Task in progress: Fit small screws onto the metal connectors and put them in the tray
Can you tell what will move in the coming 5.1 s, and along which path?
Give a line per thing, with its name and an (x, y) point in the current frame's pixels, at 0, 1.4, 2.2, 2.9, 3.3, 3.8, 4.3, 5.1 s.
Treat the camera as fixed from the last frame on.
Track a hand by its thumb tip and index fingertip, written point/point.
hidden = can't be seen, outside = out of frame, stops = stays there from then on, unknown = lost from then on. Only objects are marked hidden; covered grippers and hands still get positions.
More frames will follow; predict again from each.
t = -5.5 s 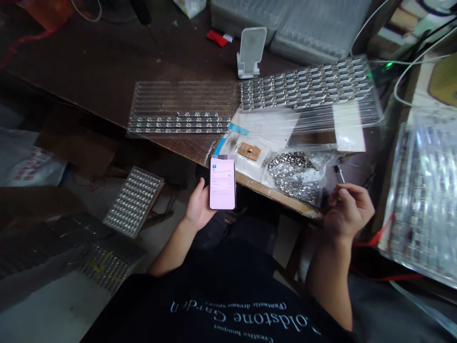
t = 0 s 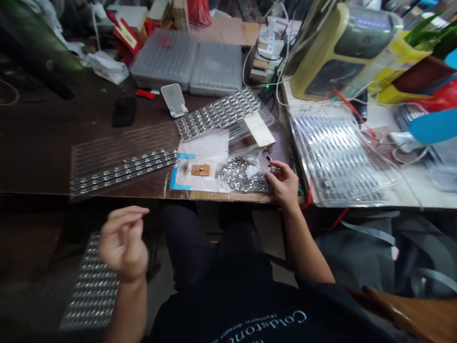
small metal connector: hidden (209, 167) (194, 167) (192, 165) (192, 165) (199, 169) (185, 164) (188, 165)
left hand: (151, 216)/(150, 219) (213, 168)/(213, 162) (196, 166)/(199, 163) (194, 165)/(195, 163) (194, 166)/(196, 164) (200, 169)/(202, 167) (190, 164)/(192, 162) (190, 165)/(192, 162)
right hand: (267, 172)/(271, 164) (215, 171)/(217, 171) (237, 153)/(236, 153) (235, 156)/(233, 157) (237, 164)/(234, 166) (237, 169)/(236, 170) (210, 164)/(202, 166) (205, 169)/(200, 172)

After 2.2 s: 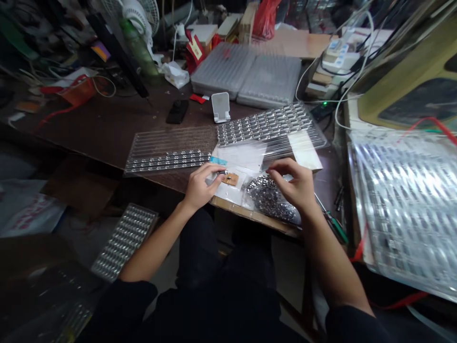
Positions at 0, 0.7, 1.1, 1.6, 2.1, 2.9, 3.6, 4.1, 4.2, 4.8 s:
small metal connector: (221, 173) (219, 171) (219, 170) (225, 176) (214, 168) (216, 170) (217, 170) (230, 176) stops
left hand: (223, 173)/(227, 171) (221, 171)/(222, 170) (222, 172)/(223, 171) (226, 176)/(229, 175) (218, 169)/(220, 167) (218, 170)/(220, 168) (219, 170)/(220, 168) (234, 176)/(235, 175) stops
right hand: (270, 170)/(268, 170) (266, 172)/(264, 173) (266, 181)/(262, 182) (264, 186)/(263, 187) (237, 173)/(229, 174) (231, 177)/(225, 178) (230, 180)/(225, 179) (248, 165)/(240, 163) (246, 167)/(238, 165) (245, 169)/(237, 169)

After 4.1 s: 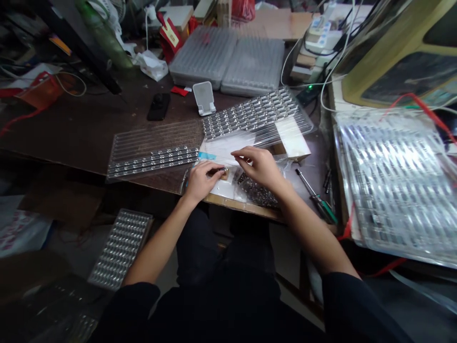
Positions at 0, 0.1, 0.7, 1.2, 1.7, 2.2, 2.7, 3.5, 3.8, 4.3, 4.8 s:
small metal connector: (221, 171) (222, 170) (220, 169) (191, 142) hidden hidden hidden hidden hidden hidden hidden
small metal connector: hidden hidden hidden hidden hidden (250, 125) (202, 162) (214, 170) (215, 171) (213, 170) (206, 168)
left hand: (224, 170)/(226, 169) (225, 169)/(226, 169) (225, 170)/(226, 169) (191, 141)/(192, 141) (185, 142)/(186, 144) (252, 126)/(252, 127) (206, 161)/(209, 159) (218, 171)/(217, 170) (218, 171)/(217, 170) (214, 169)/(215, 168) (208, 168)/(209, 166)
right hand: (237, 158)/(229, 156) (235, 160)/(227, 158) (235, 162)/(226, 162) (253, 172)/(246, 175) (259, 177)/(252, 175) (253, 171)/(244, 171) (223, 171)/(217, 173) (257, 174)/(255, 174) (260, 177)/(254, 178) (257, 178)/(252, 180) (257, 180)/(254, 182)

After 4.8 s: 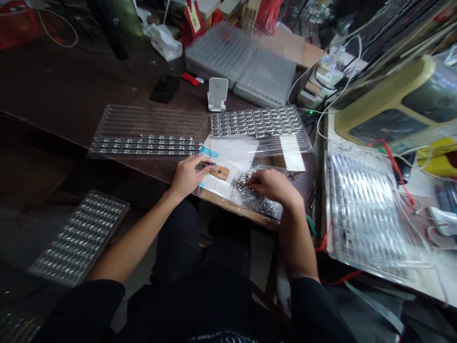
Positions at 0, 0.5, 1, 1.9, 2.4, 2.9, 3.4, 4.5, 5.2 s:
small metal connector: (208, 164) (208, 163) (208, 164) (207, 162) (210, 159) (225, 168) (221, 164) hidden hidden
small metal connector: hidden hidden hidden hidden hidden hidden hidden (253, 129) (210, 156)
left hand: (212, 165)/(212, 163) (211, 164)/(211, 161) (210, 164)/(211, 161) (210, 163)/(211, 161) (215, 159)/(214, 158) (228, 169)/(226, 169) (222, 160)/(222, 160) (252, 132)/(253, 131) (215, 157)/(216, 156)
right hand: (254, 185)/(251, 187) (265, 185)/(267, 195) (264, 190)/(261, 190) (223, 169)/(216, 171) (225, 171)/(216, 170) (248, 159)/(241, 160) (251, 170)/(243, 172) (255, 180)/(249, 182) (223, 171)/(216, 171)

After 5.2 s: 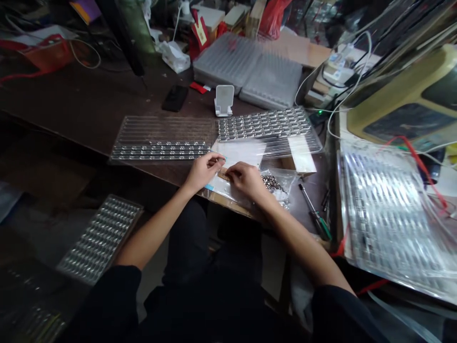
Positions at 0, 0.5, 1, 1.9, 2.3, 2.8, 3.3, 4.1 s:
small metal connector: (218, 160) (223, 170) (226, 173) (217, 165) (218, 166) (218, 164) (217, 164) (233, 171)
left hand: (223, 161)/(224, 160) (228, 170)/(229, 169) (229, 173)/(230, 172) (221, 164)/(224, 163) (222, 165)/(225, 163) (221, 163)/(224, 163) (220, 163)/(223, 162) (238, 172)/(238, 172)
right hand: (231, 174)/(225, 174) (250, 172)/(241, 171) (263, 187)/(259, 186) (236, 177)/(233, 178) (233, 171)/(228, 172) (233, 168)/(229, 171) (229, 174)/(226, 175) (252, 162)/(245, 161)

